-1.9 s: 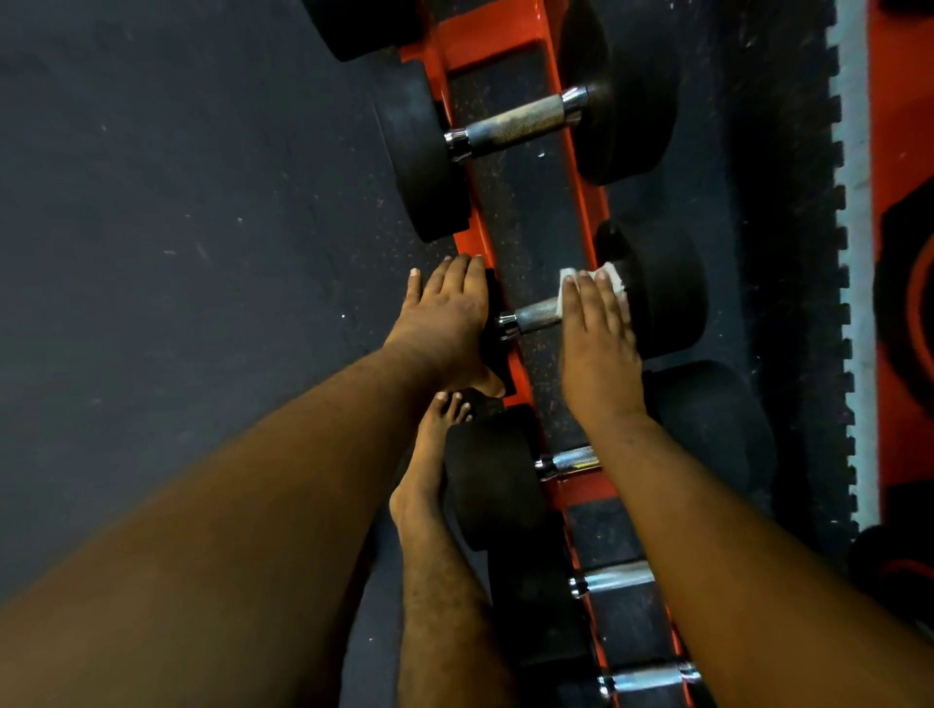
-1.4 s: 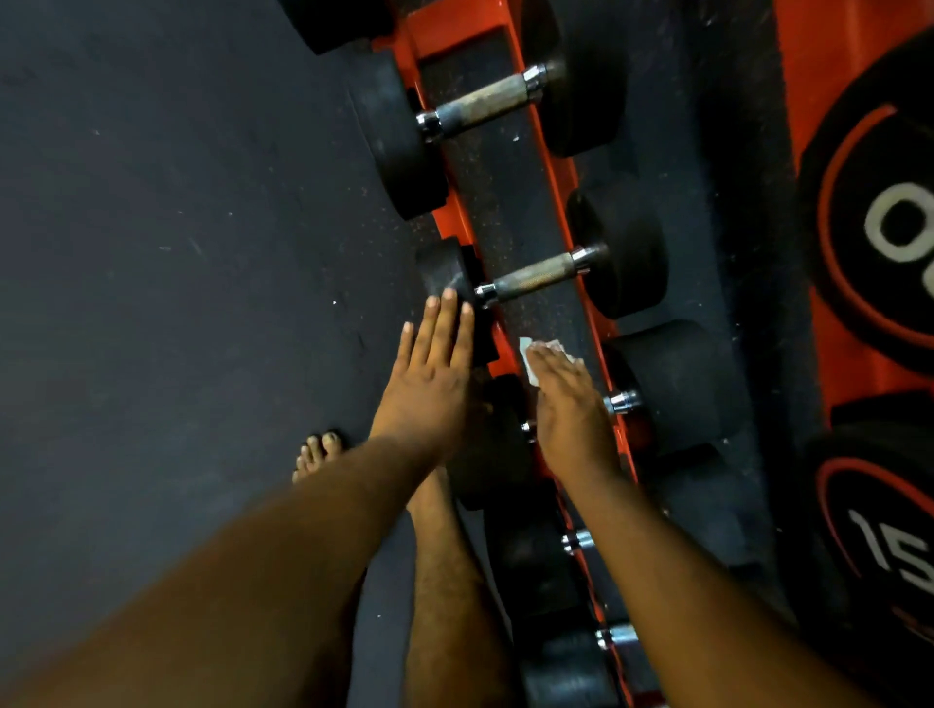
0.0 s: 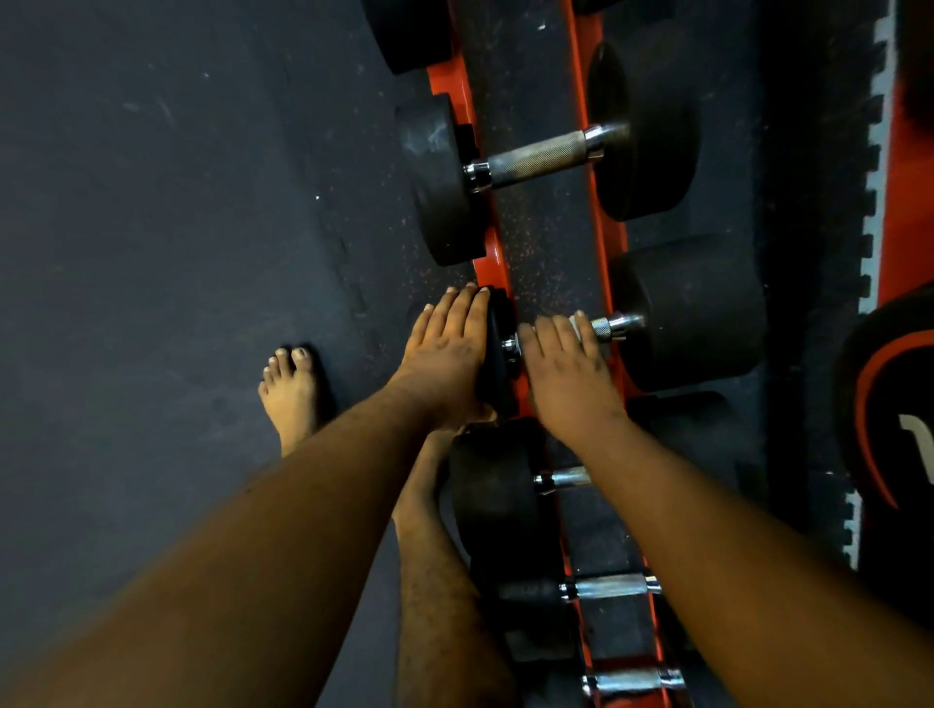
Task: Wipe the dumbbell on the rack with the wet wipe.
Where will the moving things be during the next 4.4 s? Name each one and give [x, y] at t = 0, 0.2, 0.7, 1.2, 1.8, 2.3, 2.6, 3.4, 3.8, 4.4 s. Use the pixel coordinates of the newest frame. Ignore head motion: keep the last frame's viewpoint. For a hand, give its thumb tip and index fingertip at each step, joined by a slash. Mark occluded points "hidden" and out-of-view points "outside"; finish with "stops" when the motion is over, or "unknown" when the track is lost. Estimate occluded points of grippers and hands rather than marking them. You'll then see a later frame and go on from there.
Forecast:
white wet wipe: [565, 327] [561, 333] [550, 348] [539, 364] [568, 344] [592, 332] [588, 341] [567, 320] [550, 323] [588, 332]
right hand: [551, 371]/[539, 334] [542, 352]/[531, 328] [566, 367]/[557, 324] [547, 387]/[533, 355] [574, 313]/[574, 312] [601, 297]/[591, 300] [594, 299]/[586, 305] [585, 301]/[570, 301] [559, 313]/[540, 312] [595, 330]/[587, 324]

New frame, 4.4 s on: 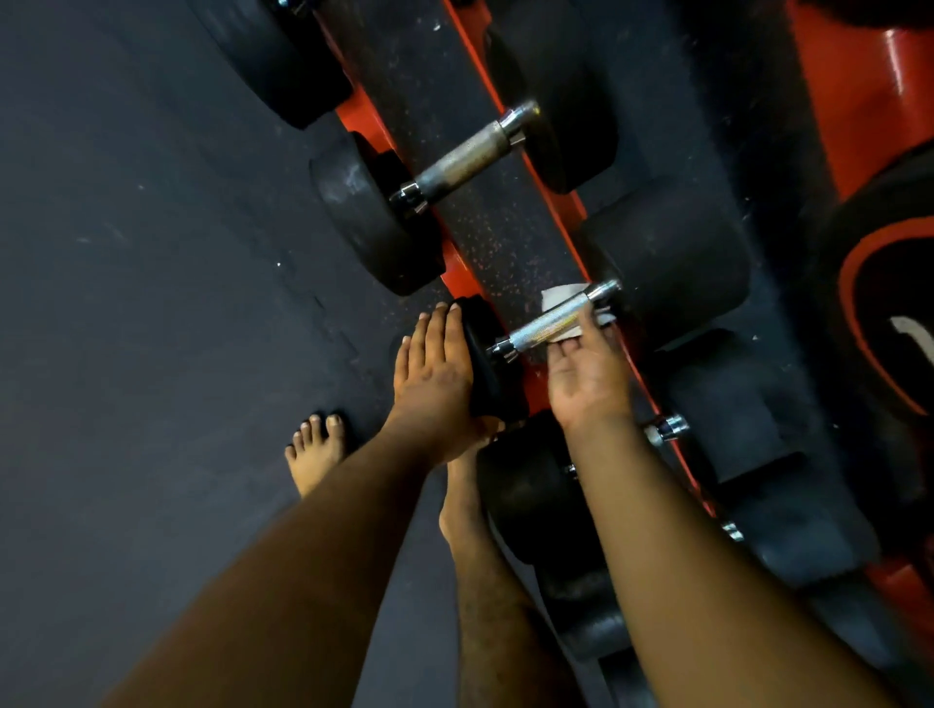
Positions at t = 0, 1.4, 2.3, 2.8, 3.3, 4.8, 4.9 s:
white wet wipe: [571, 311] [521, 328] [604, 441] [619, 437] hidden [651, 450] [612, 468]
left hand: [508, 420]/[444, 301] [505, 416]/[444, 310] [598, 540]/[528, 437] [587, 541]/[527, 434] stops
right hand: [576, 308]/[567, 303] [525, 367]/[491, 334] [606, 499]/[587, 457] [611, 481]/[587, 449] [605, 470]/[593, 444] [642, 455]/[634, 435] [614, 458]/[609, 443]

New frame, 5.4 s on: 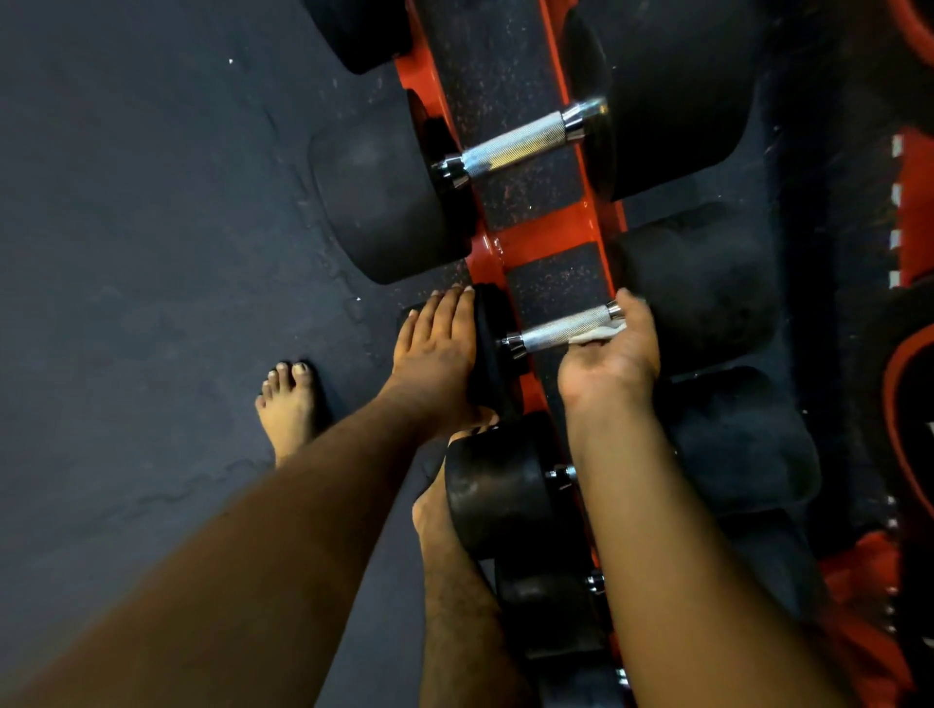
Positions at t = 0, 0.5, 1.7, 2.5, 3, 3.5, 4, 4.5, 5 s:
white wet wipe: [598, 333] [533, 325] [556, 315] [545, 397] [578, 424] [608, 448] [601, 453] [633, 448] [592, 513]
left hand: [500, 416]/[463, 281] [502, 415]/[462, 280] [498, 417]/[462, 281] [499, 419]/[463, 309] [558, 547]/[515, 435] stops
right hand: [608, 290]/[603, 290] [548, 299]/[531, 304] [538, 376]/[537, 321] [571, 426]/[546, 388] [567, 478]/[556, 449] [593, 499]/[574, 454] [616, 505]/[596, 455] [618, 492]/[607, 445] [600, 528]/[590, 494]

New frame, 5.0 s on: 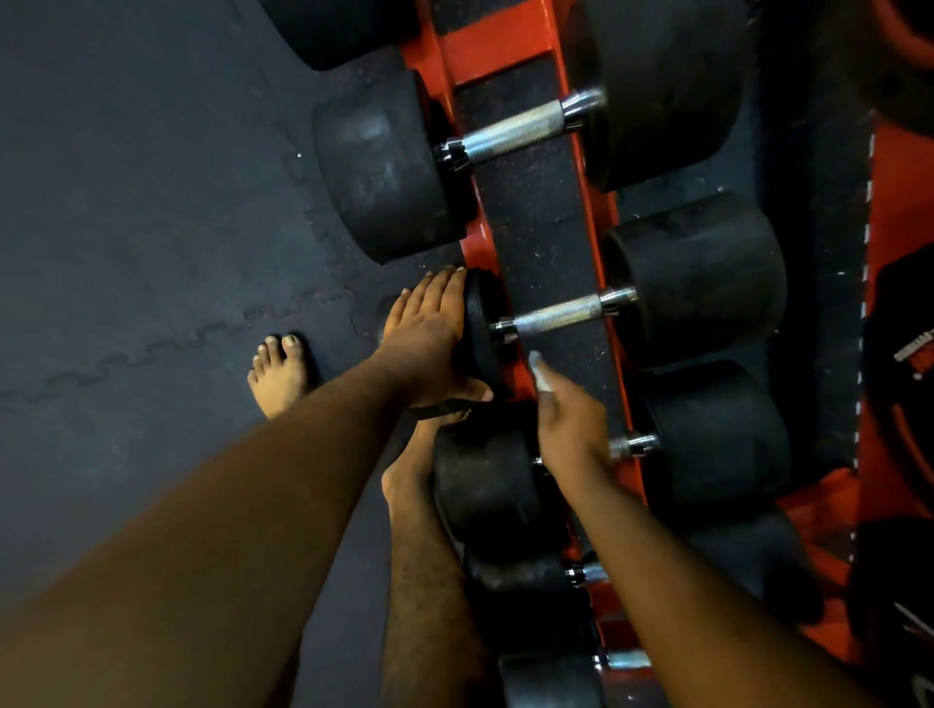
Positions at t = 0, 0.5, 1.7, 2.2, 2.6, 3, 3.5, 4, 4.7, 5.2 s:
white wet wipe: [540, 372] [582, 323] [516, 321] [547, 279] [519, 360] [572, 312] [528, 345] [579, 305] [565, 447] [549, 459]
left hand: [488, 394]/[455, 261] [489, 395]/[455, 261] [491, 393]/[456, 261] [492, 393]/[457, 262] [490, 392]/[456, 261] [488, 390]/[460, 262] [490, 392]/[455, 261] [488, 390]/[458, 264] [546, 537]/[512, 434] [529, 529]/[507, 421]
right hand: [548, 387]/[539, 352] [587, 289]/[585, 293] [515, 315]/[515, 312] [549, 298]/[546, 256] [534, 386]/[516, 348] [578, 302]/[572, 295] [519, 330]/[508, 326] [550, 348]/[547, 301] [565, 486]/[551, 449] [560, 486]/[548, 451]

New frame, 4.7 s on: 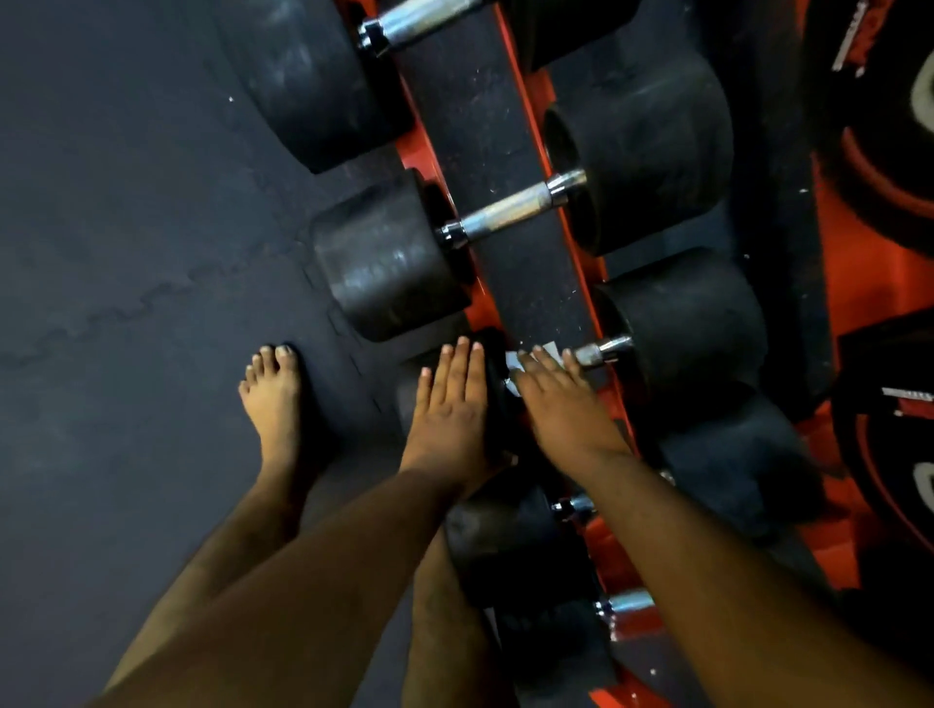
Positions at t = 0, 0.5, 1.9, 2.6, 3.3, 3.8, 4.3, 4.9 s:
white wet wipe: [533, 361] [518, 378] [549, 417] [559, 359] [574, 353] [552, 352] [567, 371] [575, 413]
left hand: [518, 451]/[470, 341] [502, 449]/[465, 332] stops
right hand: [536, 398]/[520, 369] [532, 405]/[516, 370] [551, 424]/[552, 407] [581, 365]/[567, 359] [583, 362]/[575, 347] [569, 343]/[559, 341] [563, 378]/[566, 359] [576, 419]/[585, 395]

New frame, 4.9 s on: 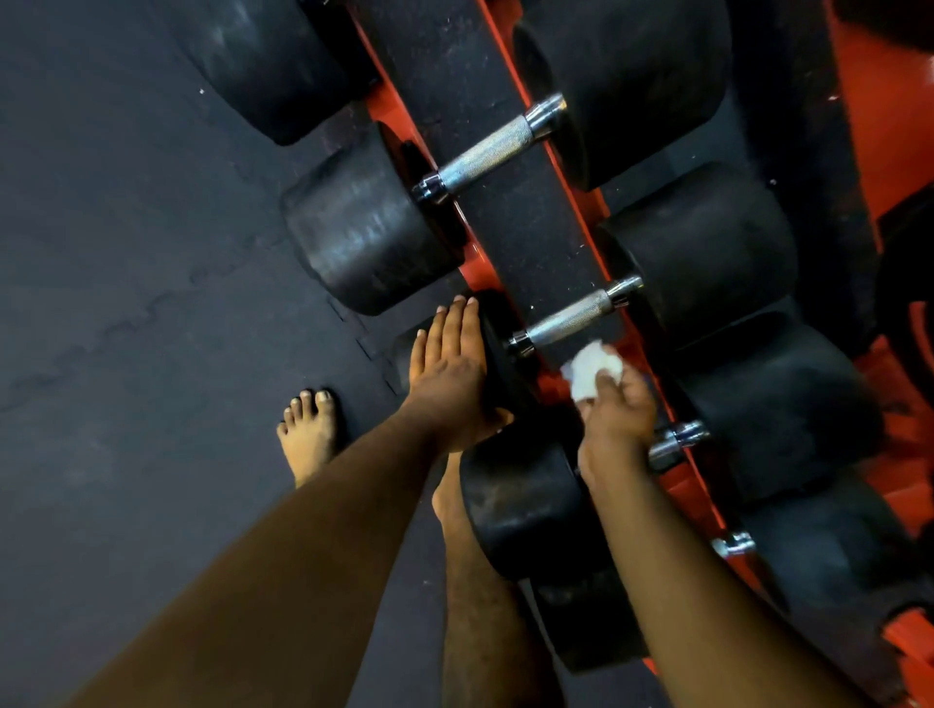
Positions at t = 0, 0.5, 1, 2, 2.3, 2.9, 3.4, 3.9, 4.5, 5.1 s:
white wet wipe: [593, 369] [579, 305] [556, 357] [618, 451] [591, 452] [634, 431] [610, 447] [626, 439] [612, 475] [644, 439]
left hand: [511, 415]/[463, 294] [513, 414]/[466, 295] [508, 417]/[464, 295] [577, 537]/[546, 435] [601, 548]/[541, 434] [590, 553]/[541, 434] stops
right hand: [594, 375]/[602, 349] [601, 273]/[581, 280] [563, 350]/[559, 358] [626, 461]/[625, 452] [622, 497]/[589, 460] [643, 475]/[624, 437] [631, 483]/[614, 442] [632, 483]/[615, 443] [611, 473]/[613, 461] [650, 437]/[648, 414]

